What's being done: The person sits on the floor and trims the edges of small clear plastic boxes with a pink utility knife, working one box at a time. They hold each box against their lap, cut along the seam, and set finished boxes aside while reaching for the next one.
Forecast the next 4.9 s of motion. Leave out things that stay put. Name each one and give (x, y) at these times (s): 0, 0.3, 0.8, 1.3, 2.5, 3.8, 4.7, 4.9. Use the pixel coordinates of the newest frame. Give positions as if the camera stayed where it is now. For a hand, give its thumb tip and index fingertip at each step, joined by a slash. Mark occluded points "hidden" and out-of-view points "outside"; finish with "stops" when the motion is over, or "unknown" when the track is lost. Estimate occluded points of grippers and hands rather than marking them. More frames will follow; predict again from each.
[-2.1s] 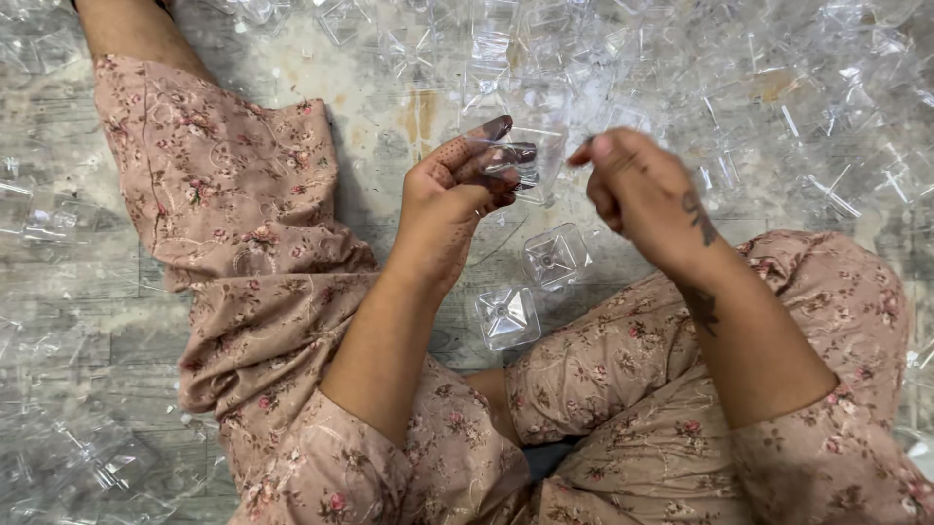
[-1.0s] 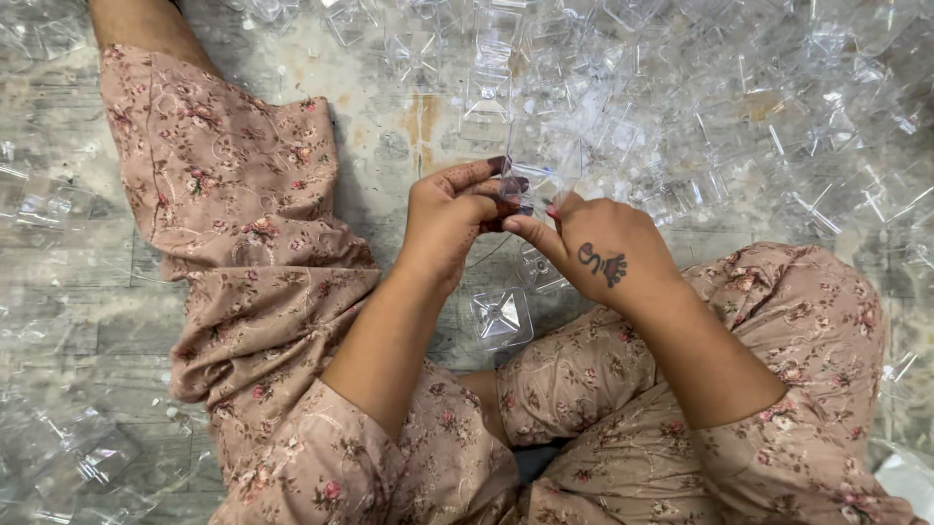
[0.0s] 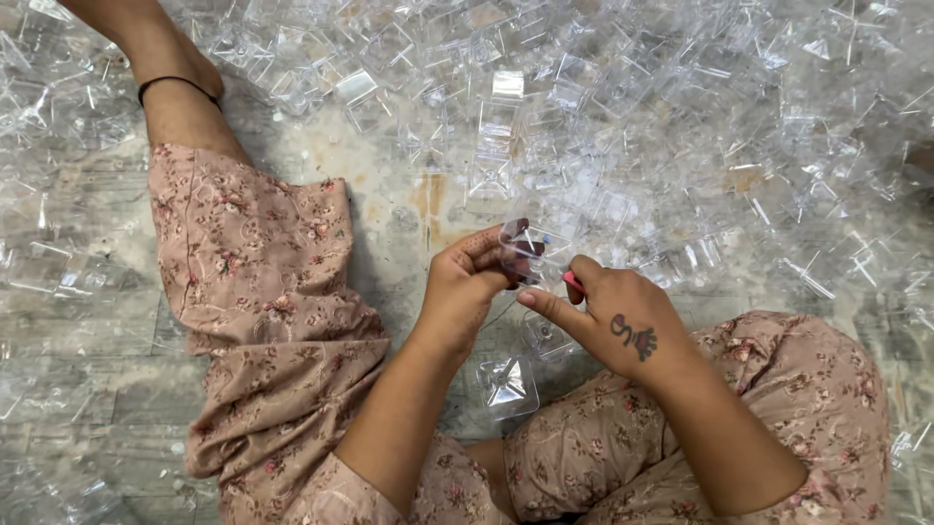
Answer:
pink utility knife: (572, 281) (567, 281) (581, 302) (583, 309) (539, 284) (526, 283) (557, 294) (536, 298)
clear plastic box: (531, 254) (539, 258) (521, 247) (489, 244) (490, 263) (495, 264) (508, 271) (515, 273)
left hand: (506, 279)/(522, 228) (511, 282)/(520, 234) (488, 263)/(496, 220) (457, 250)/(481, 213) (449, 219)/(487, 214) (450, 229)/(478, 219) (463, 247)/(503, 257) (459, 247)/(501, 252)
right hand: (526, 301)/(581, 298) (527, 299)/(579, 290) (549, 273)/(557, 299) (641, 208)/(549, 245) (547, 302)/(532, 274) (524, 295)/(521, 269) (561, 307)/(552, 270) (535, 315)/(528, 277)

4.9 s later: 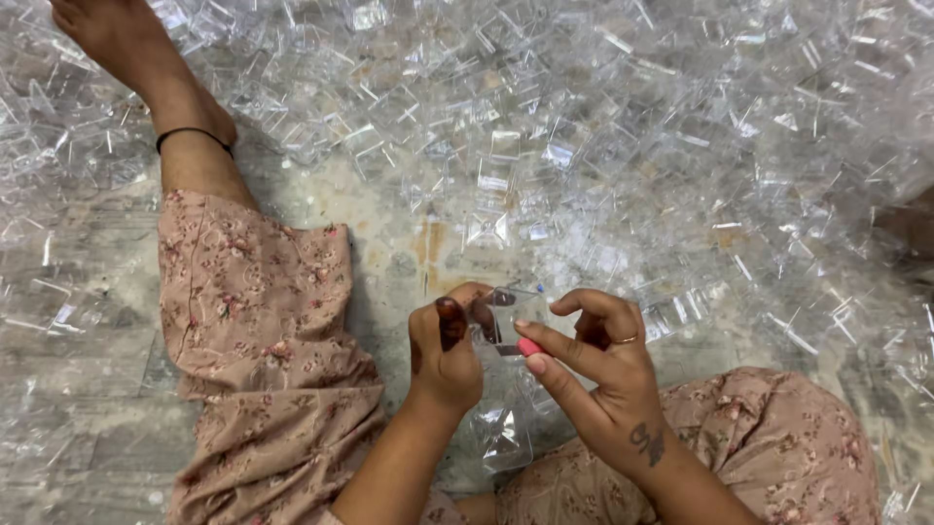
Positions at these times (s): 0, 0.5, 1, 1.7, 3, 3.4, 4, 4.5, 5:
pink utility knife: (530, 347) (529, 343) (541, 306) (627, 357) (587, 310) (560, 374) (549, 368) (552, 376) (684, 268)
clear plastic box: (509, 321) (513, 329) (513, 320) (438, 362) (494, 398) (490, 406) (488, 423) (499, 417) hidden
clear plastic box: (504, 436) (504, 436) (504, 436) (504, 436) (504, 436) (494, 441) (496, 454) (505, 443) (503, 462)
clear plastic box: (541, 389) (541, 389) (541, 389) (541, 389) (545, 329) (527, 403) (519, 397) (506, 412) hidden
left hand: (456, 295)/(496, 299) (487, 318)/(504, 312) (479, 318)/(494, 308) (397, 336)/(427, 332) (501, 395)/(500, 377) (470, 352)/(491, 370) (495, 405)/(494, 367) (491, 468)/(501, 344) (461, 471)/(502, 412)
right hand: (529, 364)/(523, 326) (532, 361)/(521, 336) (552, 323)/(536, 310) (660, 272)/(632, 335) (582, 321)/(567, 315) (551, 391)/(535, 368) (549, 380)/(551, 379) (538, 393)/(525, 381) (632, 294)/(677, 261)

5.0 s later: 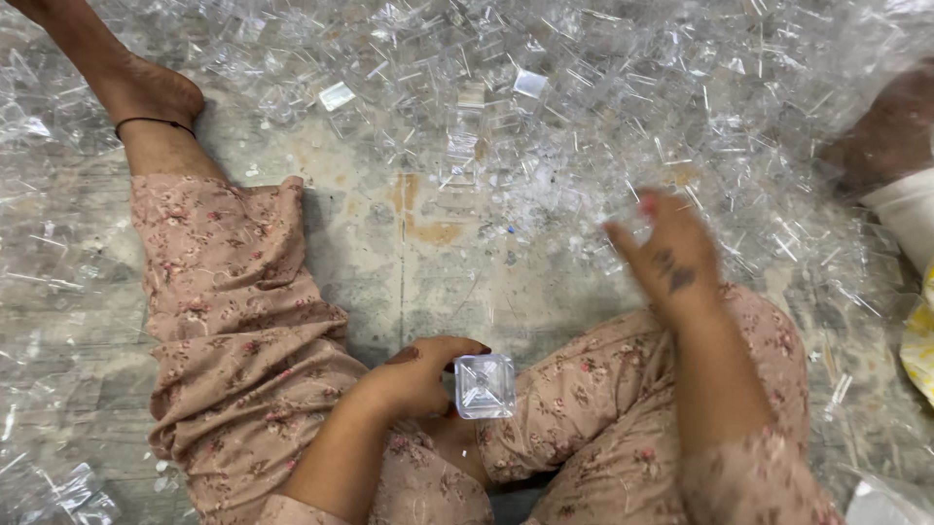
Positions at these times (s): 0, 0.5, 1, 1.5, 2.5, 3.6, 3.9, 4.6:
pink utility knife: (645, 207) (544, 258) (499, 263) (523, 261) (526, 280) (511, 361) (513, 343) hidden
clear plastic box: (483, 386) (478, 378) (478, 378) (478, 378) (478, 378) (456, 387) (491, 362) (482, 315)
clear plastic box: hidden (479, 261) (446, 261) (455, 272) (475, 281) (453, 369) hidden hidden
left hand: (449, 409)/(485, 356) (451, 313)/(450, 289) (452, 263)/(432, 254) (419, 251)/(438, 245) (494, 314)/(470, 247) (475, 321)/(472, 306) (452, 272)/(476, 290) (504, 356)/(495, 284)
right hand: (598, 233)/(639, 202) (544, 276)/(552, 263) (495, 295)/(472, 240) (487, 280)/(490, 240) (493, 278)/(492, 265) (491, 412)/(501, 388) (512, 390)/(489, 336) (503, 340)/(491, 324)

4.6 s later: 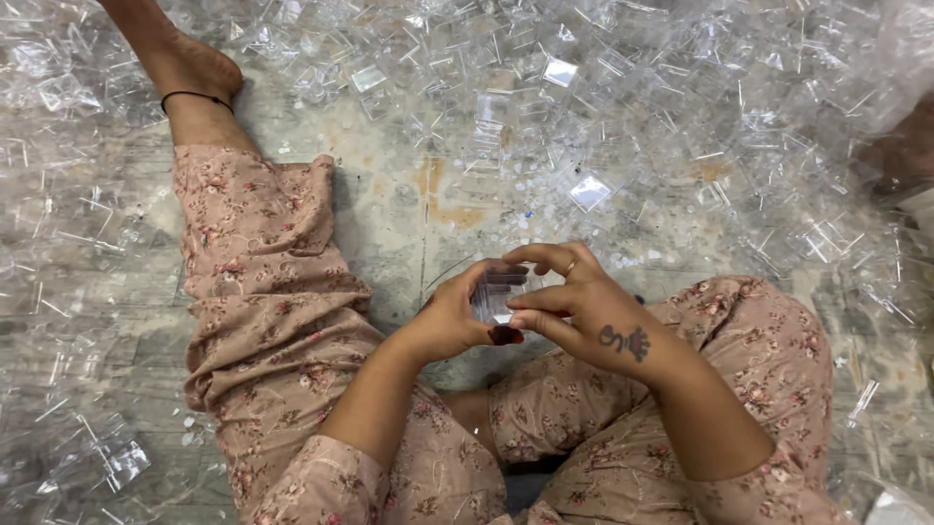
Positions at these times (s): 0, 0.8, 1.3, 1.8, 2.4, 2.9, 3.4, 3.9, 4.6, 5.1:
pink utility knife: hidden hidden hidden (545, 340) (547, 320) (549, 305) hidden hidden (539, 305) (580, 224)
clear plastic box: (499, 298) (511, 309) (515, 312) (530, 345) (528, 347) (534, 340) (519, 360) (521, 340) (523, 335) (524, 357)
left hand: (519, 343)/(514, 272) (531, 351)/(531, 284) (533, 352)/(519, 256) (542, 384)/(544, 314) (541, 377)/(529, 317) (557, 354)/(524, 303) (517, 392)/(524, 314) (520, 366)/(524, 297) (535, 360)/(525, 299) (483, 397)/(497, 314)
right hand: (519, 324)/(508, 309) (510, 320)/(513, 318) (516, 292)/(511, 284) (547, 355)/(535, 335) (534, 336)/(535, 327) (554, 308)/(554, 311) (523, 351)/(517, 341) (527, 361)/(524, 349) (545, 314)/(548, 313) (562, 252)/(581, 200)

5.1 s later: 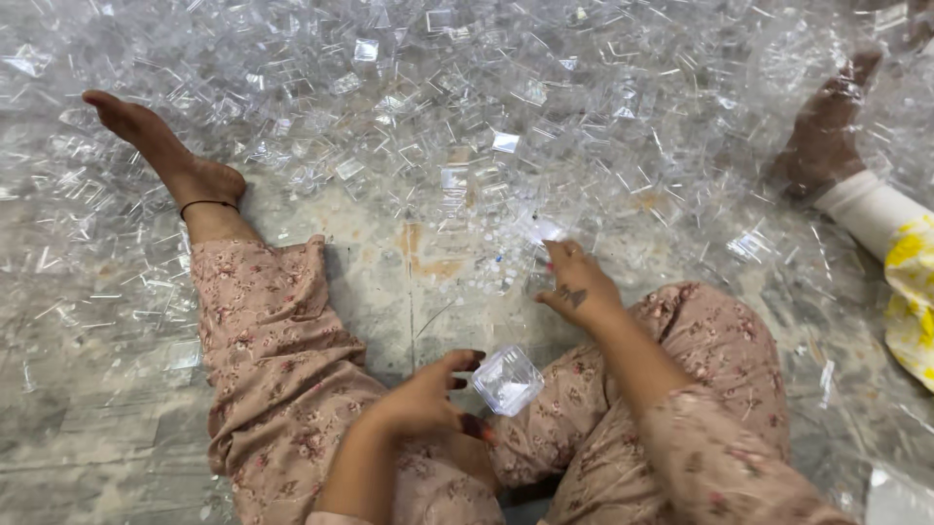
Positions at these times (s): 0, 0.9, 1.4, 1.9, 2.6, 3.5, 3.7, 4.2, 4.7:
pink utility knife: (550, 264) (554, 305) (549, 307) (547, 313) (544, 313) (557, 311) (550, 309) (547, 299) (544, 280)
clear plastic box: (544, 233) (461, 306) (465, 311) stops
left hand: (485, 437)/(488, 357) (482, 330)/(455, 292) (493, 334)/(458, 295) (487, 327)/(456, 293) (489, 332)/(458, 295) (496, 330)/(461, 294) (496, 331)/(461, 294) (498, 330)/(464, 296) (496, 332)/(460, 302)
right hand: (539, 291)/(548, 243) (561, 261)/(523, 265) (580, 236)/(517, 266) (585, 236)/(518, 273) (585, 233)/(514, 272) (548, 273)/(522, 277) (573, 245)/(522, 272) (619, 233)/(536, 256) (624, 228)/(545, 247)

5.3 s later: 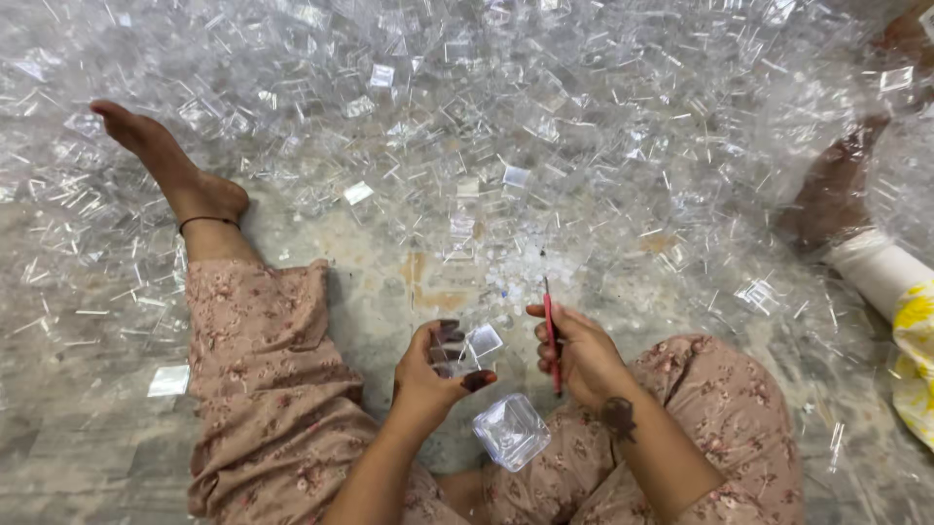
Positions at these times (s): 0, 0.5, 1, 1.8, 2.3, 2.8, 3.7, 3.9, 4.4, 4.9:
pink utility knife: (552, 338) (544, 346) hidden hidden hidden hidden (490, 337) (490, 337) (489, 339) (510, 352)
clear plastic box: (466, 350) (474, 356) (462, 344) (460, 345) (456, 345) (456, 342) (454, 343) (454, 343) (453, 343) (419, 341)
left hand: (493, 376)/(453, 330) (496, 396)/(476, 334) (478, 374)/(447, 316) (469, 359)/(434, 311) (467, 358)/(435, 310) (469, 356)/(430, 316) (468, 350)/(424, 327) (468, 353)/(423, 328) (467, 353)/(422, 328) (430, 358)/(393, 321)
right hand: (554, 298)/(529, 307) (509, 343)/(514, 341) (507, 354)/(512, 355) (499, 352)/(504, 353) (493, 348)/(500, 352) (495, 344)/(498, 350) (468, 365)/(500, 345) (468, 364)/(498, 344) (468, 368)/(497, 348) (543, 278)/(473, 326)

